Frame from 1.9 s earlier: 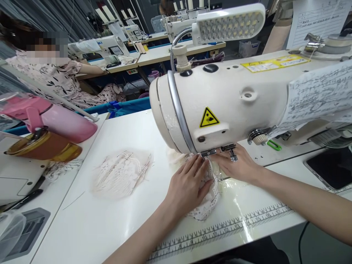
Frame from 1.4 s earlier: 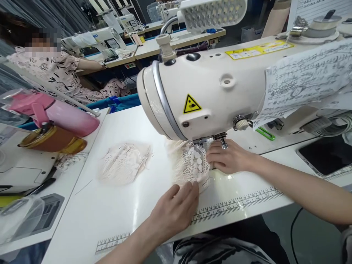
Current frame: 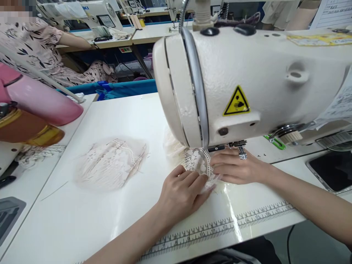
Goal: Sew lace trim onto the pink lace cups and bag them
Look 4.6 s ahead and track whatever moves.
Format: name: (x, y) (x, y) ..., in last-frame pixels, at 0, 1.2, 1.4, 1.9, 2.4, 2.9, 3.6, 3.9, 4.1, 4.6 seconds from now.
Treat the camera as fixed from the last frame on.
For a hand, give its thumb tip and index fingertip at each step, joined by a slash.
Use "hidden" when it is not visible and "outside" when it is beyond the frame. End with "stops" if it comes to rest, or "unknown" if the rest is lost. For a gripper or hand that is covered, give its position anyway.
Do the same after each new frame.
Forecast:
pink lace cup: (201, 167) (202, 169) (202, 167) (200, 164) (198, 165) (200, 164) (200, 160) (199, 158) (194, 155) (190, 153)
left hand: (211, 185)/(208, 181) (202, 182)/(209, 171) (202, 180)/(211, 169) (204, 178)/(208, 169) (189, 175)/(199, 164) (197, 170)/(200, 158) (202, 171)/(208, 157) (201, 167)/(208, 156) (202, 168)/(208, 164) (193, 169)/(203, 162)
right hand: (218, 175)/(215, 172) (216, 171)/(211, 170) (218, 168)/(212, 169) (217, 169)/(210, 170) (210, 167)/(204, 172) (214, 163)/(207, 166) (221, 156)/(213, 157) (218, 155)/(212, 158) (216, 156)/(209, 158) (213, 160)/(205, 164)

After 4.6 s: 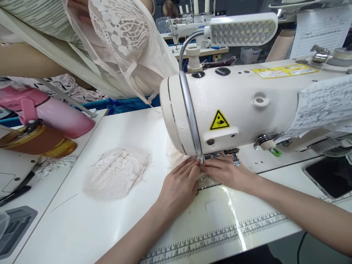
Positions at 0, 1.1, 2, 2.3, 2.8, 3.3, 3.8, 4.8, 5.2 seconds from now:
pink lace cup: (190, 161) (195, 165) (196, 164) (191, 161) (189, 159) (187, 156) (181, 150) stops
left hand: (193, 176)/(203, 170) (201, 178)/(207, 163) (202, 179)/(208, 166) (197, 178)/(204, 166) (194, 174)/(200, 163) (196, 174)/(200, 161) (201, 173)/(204, 160) (202, 173)/(201, 161) (202, 172)/(201, 160)
right hand: (212, 168)/(205, 172) (215, 166)/(211, 169) (216, 161)/(209, 165) (214, 167)/(205, 168) (212, 170)/(203, 171) (217, 164)/(205, 167) (217, 163)/(203, 165) (208, 175)/(205, 163) (208, 175)/(204, 159)

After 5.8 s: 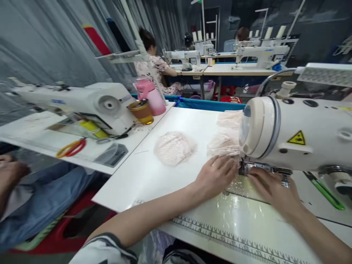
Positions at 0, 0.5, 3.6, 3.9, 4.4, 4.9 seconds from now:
pink lace cup: (175, 147) (176, 148) (231, 172) (237, 173) (233, 174) (234, 173)
left hand: (230, 170)/(234, 161) (172, 140)/(173, 145) (215, 180)/(224, 177) (228, 170)/(227, 174) (225, 173)/(234, 178) (233, 175)/(234, 177)
right hand: (255, 181)/(249, 175) (254, 178)/(250, 172) (251, 184)/(242, 179) (248, 182)/(243, 182) (248, 183)/(242, 182) (249, 182)/(243, 169)

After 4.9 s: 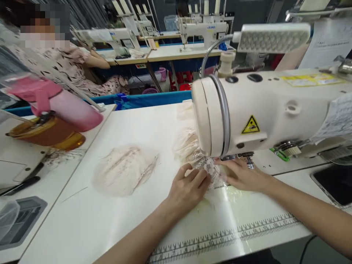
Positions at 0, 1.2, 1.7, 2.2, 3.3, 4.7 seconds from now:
pink lace cup: (208, 172) (210, 180) (209, 179) (209, 180) (209, 177) (207, 175)
left hand: (206, 177)/(208, 179) (198, 185)/(215, 166) (203, 182)/(216, 165) (205, 181)/(218, 169) (206, 181)/(213, 164) (203, 176)/(213, 166)
right hand: (224, 176)/(216, 165) (230, 169)/(223, 174) unknown

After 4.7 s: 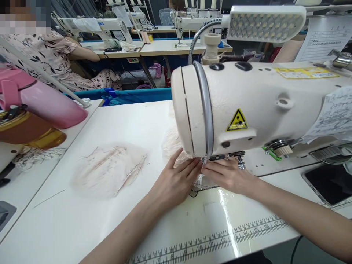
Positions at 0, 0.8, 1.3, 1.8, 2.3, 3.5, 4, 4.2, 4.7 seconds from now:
pink lace cup: (197, 175) (197, 169) (198, 171) (198, 170) (198, 170) (189, 162) (188, 160) (188, 160) (182, 156)
left hand: (193, 176)/(204, 165) (200, 186)/(202, 185) (198, 184)/(206, 164) (197, 183)/(207, 165) (198, 181)/(207, 163) (199, 179)/(203, 172) (195, 173)/(198, 171) (197, 176)/(201, 167) (201, 178)/(206, 163)
right hand: (214, 172)/(204, 171) (210, 185)/(209, 188) (209, 184)/(206, 187) (210, 183)/(206, 186) (215, 175)/(211, 181) (216, 171)/(208, 175) (214, 168)/(206, 172) (214, 166)/(209, 170) (216, 162)/(207, 166)

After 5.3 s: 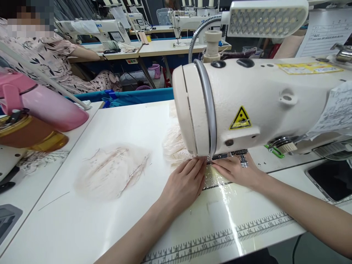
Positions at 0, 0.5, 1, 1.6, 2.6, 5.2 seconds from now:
pink lace cup: (112, 172) (112, 172) (112, 172) (112, 172) (112, 172) (121, 195)
left hand: (204, 174)/(207, 162) (204, 174)/(207, 160) (205, 175)/(208, 161) (204, 174)/(207, 161) (202, 174)/(204, 159) (125, 179)/(126, 174)
right hand: (219, 165)/(212, 161) (217, 168)/(212, 162) (219, 167)/(211, 161) (220, 167)/(211, 161) (214, 167)/(211, 159) (221, 157)/(224, 160)

